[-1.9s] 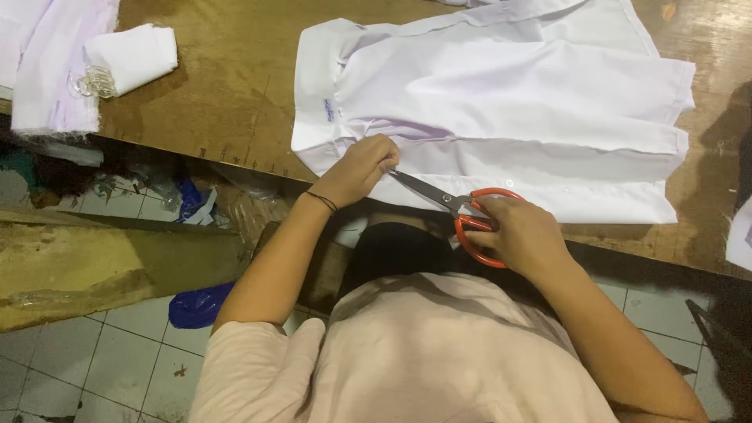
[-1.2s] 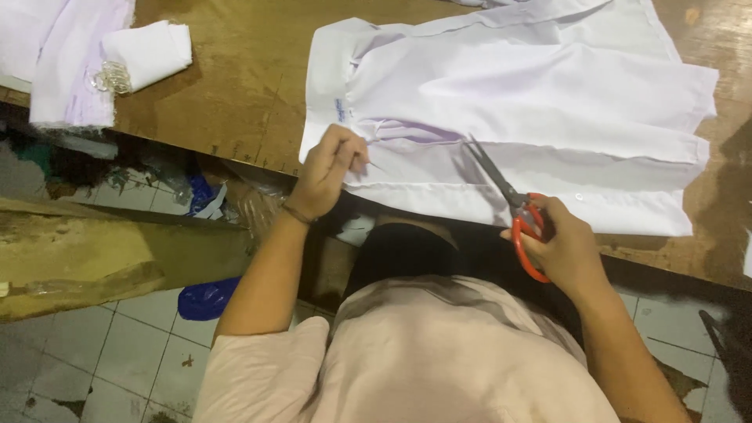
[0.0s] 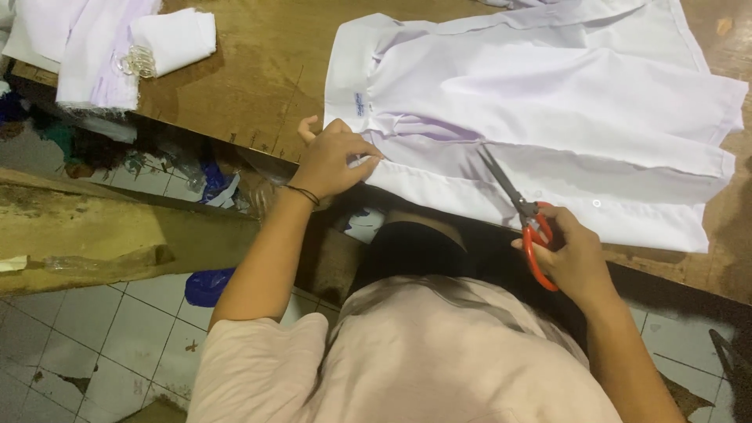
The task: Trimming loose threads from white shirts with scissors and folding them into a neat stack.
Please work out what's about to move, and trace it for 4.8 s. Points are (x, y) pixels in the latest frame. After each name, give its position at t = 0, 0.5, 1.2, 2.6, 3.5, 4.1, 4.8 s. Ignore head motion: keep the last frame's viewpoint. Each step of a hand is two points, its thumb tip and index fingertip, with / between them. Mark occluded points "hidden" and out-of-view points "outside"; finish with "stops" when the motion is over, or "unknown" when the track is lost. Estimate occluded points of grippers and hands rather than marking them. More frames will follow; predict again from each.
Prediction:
red-handled scissors: (525, 211) (472, 210) (450, 209) (438, 205) (437, 203) (448, 191) (447, 203)
left hand: (378, 158)/(379, 165) (373, 142)/(374, 147) (375, 166)/(375, 165) (383, 154)/(380, 156) (408, 152)/(401, 157) (349, 143)/(367, 128) (374, 169)/(368, 150)
right hand: (515, 244)/(533, 218) (471, 248)/(481, 216) (458, 242)/(467, 209) (453, 238)/(452, 209) (445, 224)/(452, 220) (442, 221)/(457, 208) (435, 238)/(451, 213)

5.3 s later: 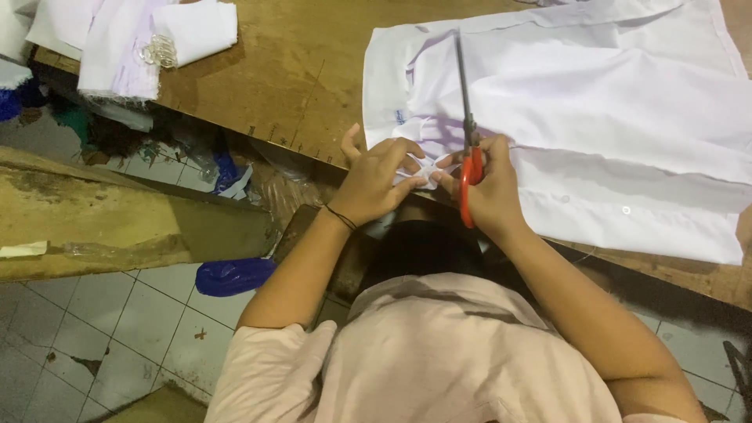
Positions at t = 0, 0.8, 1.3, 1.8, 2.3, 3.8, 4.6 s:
red-handled scissors: (470, 132) (464, 134) (465, 134) (490, 128) (493, 133) (477, 154) (487, 220)
left hand: (425, 180)/(419, 158) (428, 180)/(428, 160) (430, 185)/(430, 164) (430, 183)/(431, 158) (431, 181)/(430, 157) (427, 179)/(434, 177) (417, 173)/(421, 177)
right hand: (434, 174)/(471, 154) (437, 174)/(467, 157) (437, 171)/(461, 156) (455, 171)/(481, 151) (453, 179)/(484, 154) (448, 188)/(475, 171) (488, 231)/(494, 247)

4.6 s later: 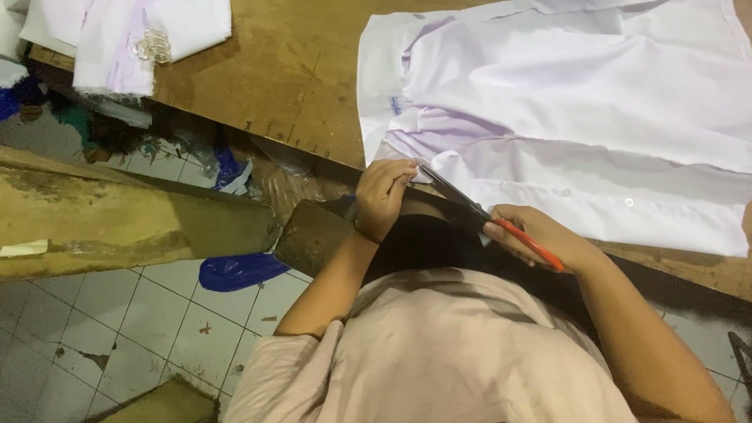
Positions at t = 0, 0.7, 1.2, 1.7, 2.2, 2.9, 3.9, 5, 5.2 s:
red-handled scissors: (484, 215) (478, 213) (474, 209) (545, 207) (652, 251) (648, 265) (593, 252) (585, 239) (609, 243)
white button-up shirt: (558, 125) (556, 126) (557, 127) (568, 123) (568, 123) (576, 124) (576, 124) (566, 124) (568, 121)
left hand: (413, 168)/(416, 172) (413, 167)/(415, 173) (410, 169)/(412, 174) (415, 182)/(413, 187) (514, 228)/(508, 229) (512, 186)/(507, 188) (536, 162)/(535, 171) (539, 168)/(536, 175) (535, 160)/(535, 167)
right hand: (485, 227)/(492, 243) (481, 228)/(486, 247) (472, 221)/(479, 243) (555, 205)/(533, 242) (689, 276)/(612, 297) (673, 284)/(608, 285) (584, 284)/(610, 267) (587, 270)/(613, 255) (595, 267)/(624, 248)

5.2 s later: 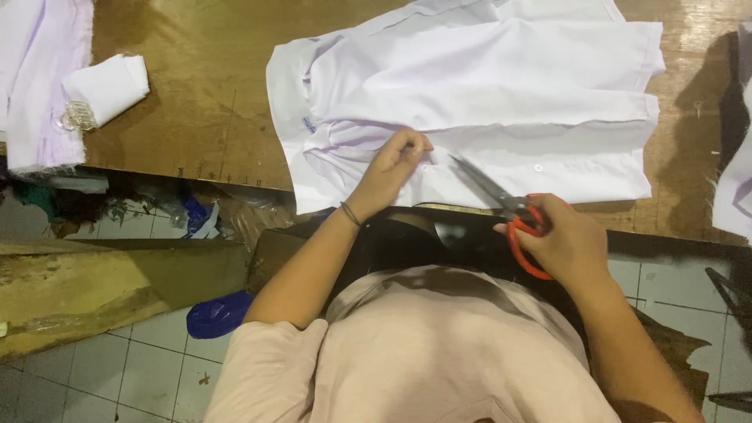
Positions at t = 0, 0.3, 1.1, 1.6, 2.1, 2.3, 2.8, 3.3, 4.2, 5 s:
red-handled scissors: (513, 208) (586, 204) (712, 161) (713, 160) (708, 162) (708, 162) (705, 162) (704, 169) (568, 206) (553, 204)
left hand: (419, 148)/(423, 154) (375, 168)/(376, 164) (239, 147)/(252, 148) (418, 143)/(425, 144) (498, 173)/(503, 161) (495, 165)/(504, 166) (502, 169)/(497, 165) (501, 154)/(495, 165) (515, 144)/(512, 148) (512, 146)/(507, 151)
right hand: (506, 233)/(527, 210) (570, 231)/(581, 221) (733, 182)/(658, 185) (712, 179)/(661, 185) (690, 177)/(655, 191) (689, 181)/(655, 190) (679, 181)/(653, 189) (676, 189)/(649, 193) (550, 243)/(585, 218) (549, 229)/(574, 212)

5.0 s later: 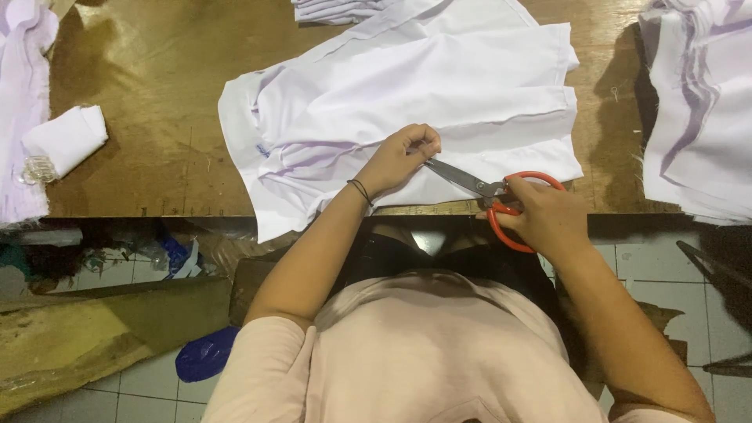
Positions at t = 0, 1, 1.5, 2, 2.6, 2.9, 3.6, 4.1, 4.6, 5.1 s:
red-handled scissors: (490, 193) (600, 145) (615, 138) (620, 143) (617, 144) (621, 144) (623, 146) (625, 145) (615, 140) (599, 145)
white button-up shirt: (405, 114) (413, 109) (413, 109) (413, 109) (427, 107) (430, 106) (409, 110) stops
left hand: (442, 144)/(441, 149) (448, 203)/(453, 204) (496, 169)/(496, 169) (513, 151)/(514, 152) (528, 137)/(524, 143) (534, 201)/(537, 194) (537, 170)/(533, 165) (509, 119)/(506, 132) (197, 137)/(204, 137) (186, 145)/(193, 156)
right hand: (490, 216)/(509, 197) (571, 166)/(607, 167) (578, 160)/(615, 157) (590, 163)/(616, 154) (574, 165)/(616, 154) (577, 167)/(621, 153) (576, 165)/(619, 155) (577, 165)/(620, 157) (590, 169)/(618, 155) (577, 163)/(615, 156)

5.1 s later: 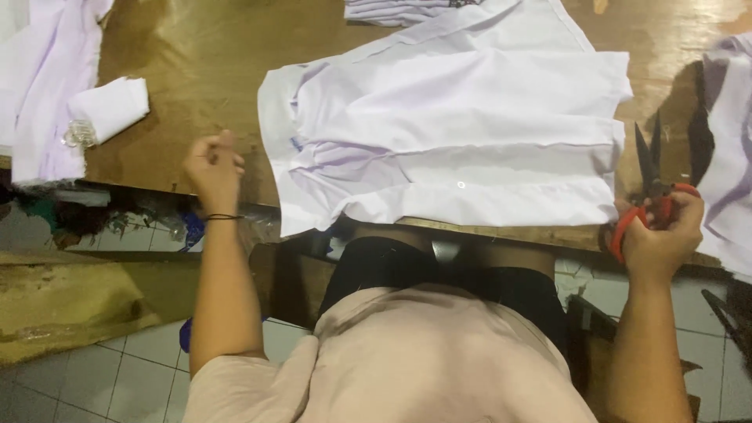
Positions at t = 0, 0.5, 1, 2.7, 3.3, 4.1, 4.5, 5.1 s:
red-handled scissors: (653, 190) (644, 184) (647, 156) (622, 138) stops
white button-up shirt: (452, 129) (452, 129) (448, 125) (446, 124) (447, 120) (448, 139) (445, 142) (440, 140)
left hand: (227, 132)/(232, 143) (275, 177)/(277, 175) (284, 211)/(295, 206) (283, 224)/(249, 208) (202, 153)/(211, 158) (260, 137)/(255, 138) (241, 129)/(240, 131) (294, 144)/(296, 121)
right hand: (620, 202)/(665, 201) (643, 188)/(671, 191) (652, 176)/(673, 178) (579, 214)/(600, 183) (679, 173)/(684, 175) (639, 138)/(656, 129) (371, 224)/(373, 183) (441, 198)/(446, 164)

